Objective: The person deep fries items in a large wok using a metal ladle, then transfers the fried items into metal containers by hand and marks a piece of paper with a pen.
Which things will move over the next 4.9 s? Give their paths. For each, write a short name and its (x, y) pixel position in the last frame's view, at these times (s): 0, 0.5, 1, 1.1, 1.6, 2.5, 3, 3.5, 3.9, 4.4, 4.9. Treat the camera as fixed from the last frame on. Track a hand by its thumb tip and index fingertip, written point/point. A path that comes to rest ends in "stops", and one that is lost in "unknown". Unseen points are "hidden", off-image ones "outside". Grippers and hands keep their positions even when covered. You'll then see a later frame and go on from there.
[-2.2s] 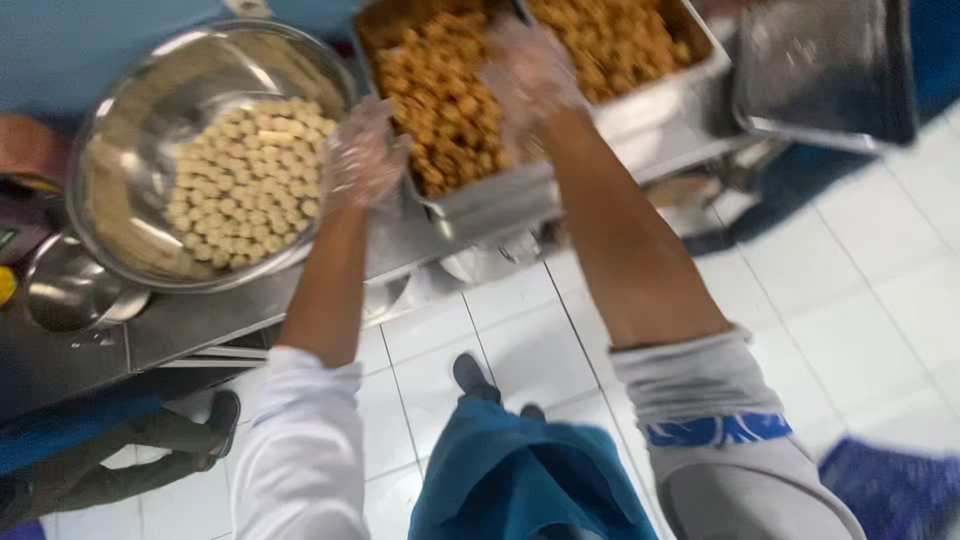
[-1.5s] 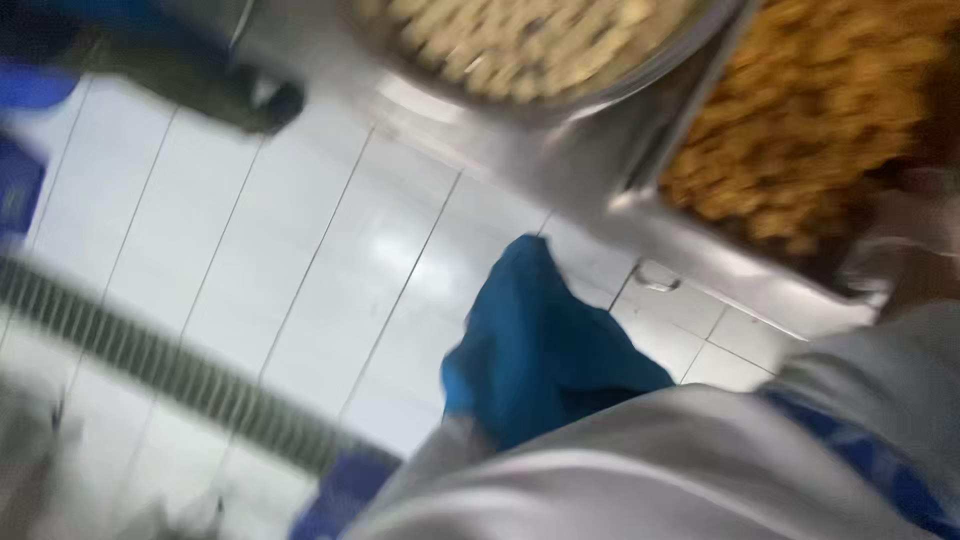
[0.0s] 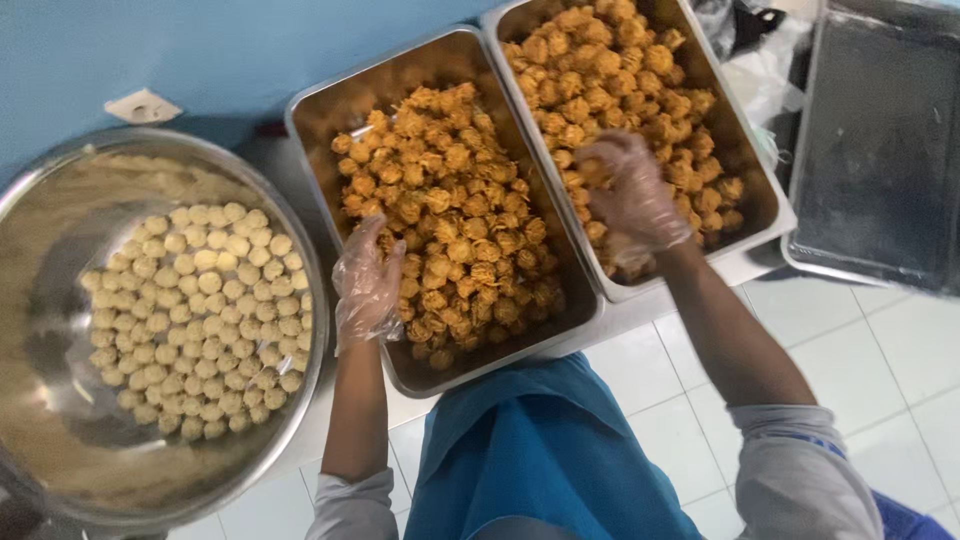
golden fried ball: hidden hidden (436, 184) (425, 195) (576, 163) hidden hidden hidden hidden hidden hidden
golden fried ball: hidden hidden hidden hidden hidden (385, 211) (416, 204) (690, 140) hidden hidden hidden
golden fried ball: hidden hidden hidden hidden hidden hidden hidden hidden hidden (449, 245) (465, 235)
left hand: (400, 238)/(382, 213) (360, 275)/(337, 253) (367, 304)/(343, 283) (370, 304)/(347, 281) (417, 238)/(403, 209) (312, 287)/(290, 265) (370, 272)/(352, 250) (447, 266)/(434, 225) (461, 285)/(460, 238) (456, 272)/(467, 240) (478, 224)/(456, 215)
right hand: (591, 184)/(580, 158) (501, 215)/(484, 189) (433, 224)/(417, 184) (440, 225)/(414, 186) (571, 161)/(571, 147) (415, 239)/(376, 209) (434, 228)/(422, 206) (662, 167)/(688, 108) (644, 192)/(675, 139) (646, 175)/(682, 116) (686, 215)/(719, 175)

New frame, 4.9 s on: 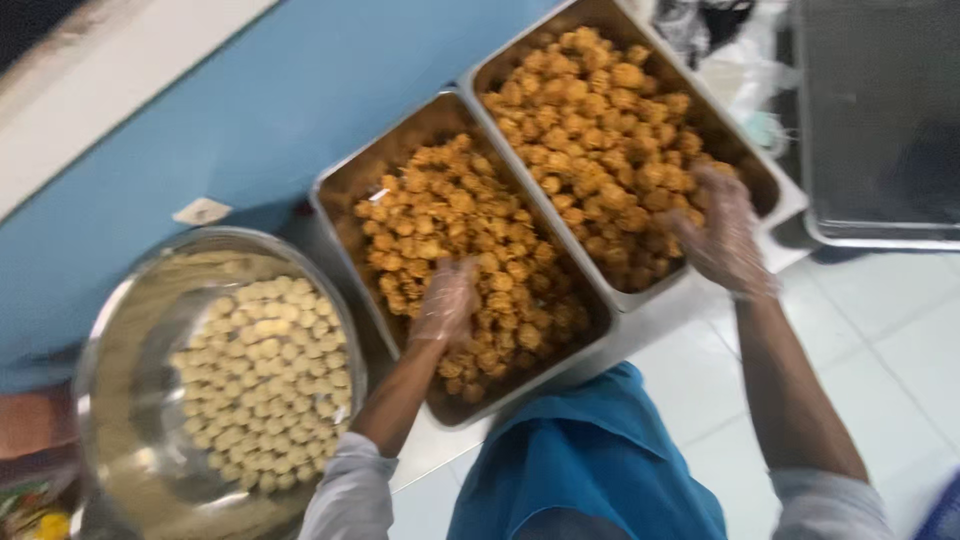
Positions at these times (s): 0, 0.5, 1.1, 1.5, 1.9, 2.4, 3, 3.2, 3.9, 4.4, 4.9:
golden fried ball: (462, 273) (574, 123) hidden hidden hidden hidden hidden hidden hidden hidden hidden
golden fried ball: hidden hidden hidden (471, 307) (481, 294) (525, 215) (548, 127) hidden hidden hidden hidden
left hand: (470, 261)/(452, 256) (564, 136)/(582, 106) (427, 254)/(413, 225) (392, 320)/(375, 301) (426, 299)/(412, 277) (411, 300)/(398, 279) (344, 322)/(331, 305) (339, 330)/(323, 312) (321, 345)/(303, 329) (336, 329)/(316, 314) (356, 306)/(338, 292)
right hand: (654, 218)/(680, 174) (680, 240)/(706, 201) (515, 245)/(508, 241) (498, 306)/(463, 312) (504, 303)/(474, 296) (542, 194)/(519, 189) (545, 152)/(535, 110) (456, 262)/(426, 235) (419, 238)/(403, 227) (417, 238)/(401, 221) (484, 138)/(484, 116)

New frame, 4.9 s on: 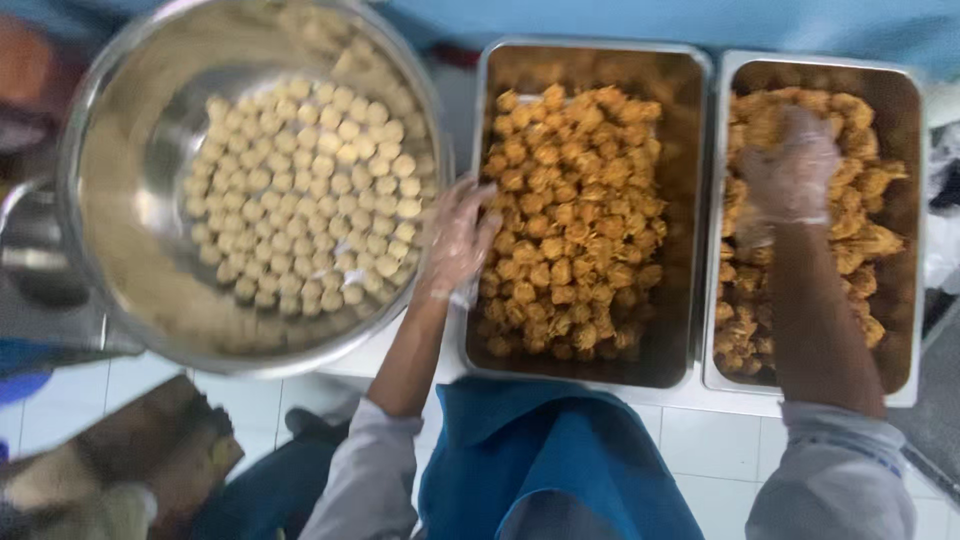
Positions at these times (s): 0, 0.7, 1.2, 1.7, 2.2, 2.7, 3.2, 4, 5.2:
golden fried ball: hidden (490, 195) (496, 204) (833, 131) (747, 100) hidden hidden hidden hidden
left hand: (492, 211)/(486, 184) (421, 249)/(409, 221) (366, 293)/(352, 267) (510, 200)/(511, 170) (494, 202)/(492, 170) (482, 190)/(475, 161) (479, 202)/(476, 171) (511, 211)/(510, 180) (509, 224)/(509, 195)
right hand: (742, 144)/(758, 121) (493, 231)/(492, 171) (490, 233)/(493, 196) (786, 136)/(812, 120) (740, 126)/(774, 66) (562, 194)/(550, 153) (535, 217)/(541, 184) (737, 254)/(742, 213) (556, 287)/(566, 249)

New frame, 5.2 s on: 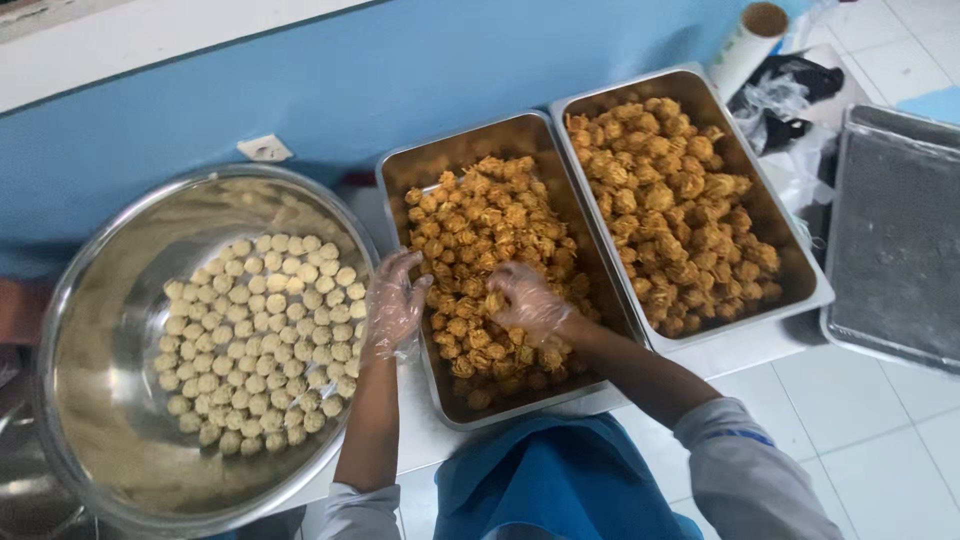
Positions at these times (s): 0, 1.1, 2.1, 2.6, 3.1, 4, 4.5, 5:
golden fried ball: hidden (503, 255) (623, 250) (754, 243) hidden hidden hidden hidden
left hand: (428, 278)/(419, 256) (413, 298)/(404, 275) (480, 248)/(476, 216) (518, 228)/(513, 198) (373, 298)/(361, 273) (363, 306)/(335, 276) (421, 275)/(410, 251) (533, 230)/(532, 212)
right hand: (495, 320)/(491, 286) (518, 286)/(497, 261) (612, 263)/(624, 244) (733, 249)/(748, 234) (481, 244)/(470, 225) (436, 254)/(422, 237) (484, 263)/(462, 248) (768, 251)/(771, 238)

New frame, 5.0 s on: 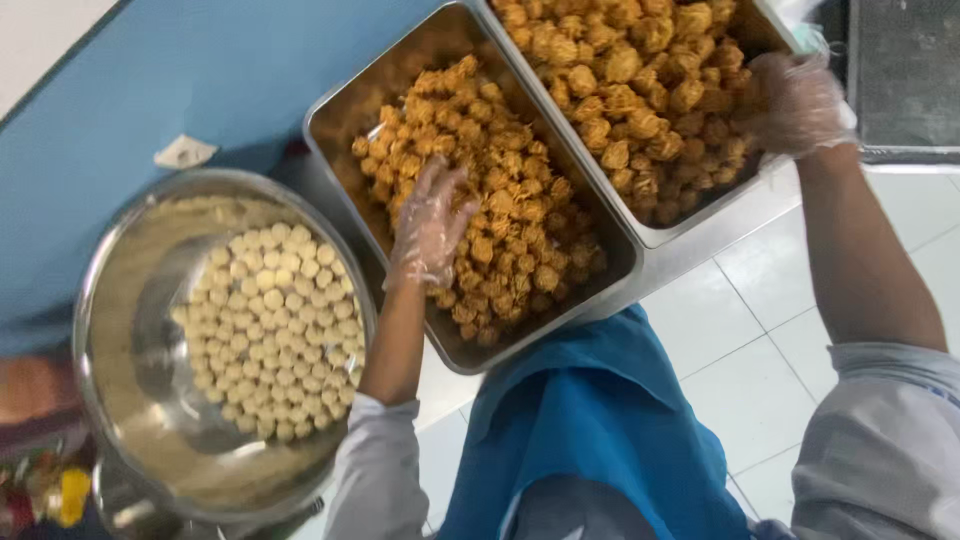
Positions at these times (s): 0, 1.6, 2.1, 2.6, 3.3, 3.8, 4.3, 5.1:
golden fried ball: hidden hidden hidden hidden hidden (422, 279) (424, 272) (698, 43)
left hand: (450, 195)/(447, 172) (460, 256)/(448, 231) (439, 263)/(426, 241) (418, 223)/(397, 198) (348, 330)/(322, 314) (329, 368)/(303, 348) (354, 322)/(334, 305) (511, 230)/(500, 170)
right hand: (721, 121)/(721, 106) (554, 243)/(513, 207) (507, 220)/(483, 175) (675, 99)/(682, 60) (460, 282)/(444, 268) (432, 299)/(399, 266) (432, 270)/(435, 263) (699, 75)/(706, 21)

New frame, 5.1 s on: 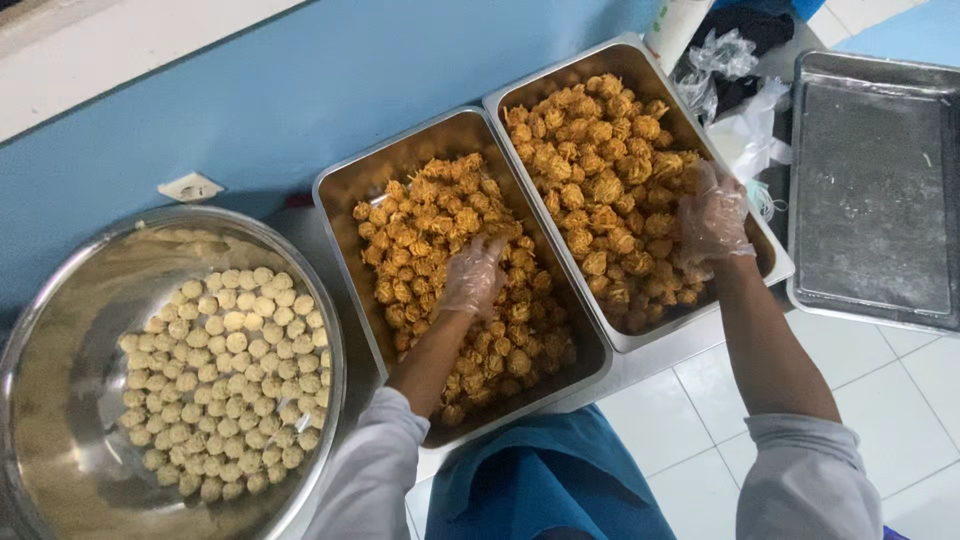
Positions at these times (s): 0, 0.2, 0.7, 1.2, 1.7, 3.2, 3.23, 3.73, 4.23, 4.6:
golden fried ball: (693, 177) (697, 181) (817, 205) (817, 205) hidden hidden hidden hidden hidden hidden
golden fried ball: (492, 240) (498, 242) (497, 218) (605, 94) hidden hidden hidden hidden hidden hidden
golden fried ball: hidden hidden hidden hidden hidden (633, 132) (648, 126) (661, 137) hidden hidden
left hand: (502, 300)/(502, 243) (513, 246)/(489, 241) (512, 220)/(510, 210) (596, 140)/(606, 89) (469, 182)/(463, 143) (433, 293)/(425, 268) (435, 294)/(426, 268) (409, 306)/(395, 279) (420, 326)/(412, 301) (423, 337)/(416, 314)
right hand: (689, 200)/(701, 158) (690, 196)/(704, 162) (768, 237)/(789, 216) (790, 297)/(815, 268) (629, 208)/(634, 176) (619, 137)/(624, 129) (632, 140)/(640, 124) (648, 145)/(665, 119) (486, 340)/(484, 301) (491, 376)/(487, 341)

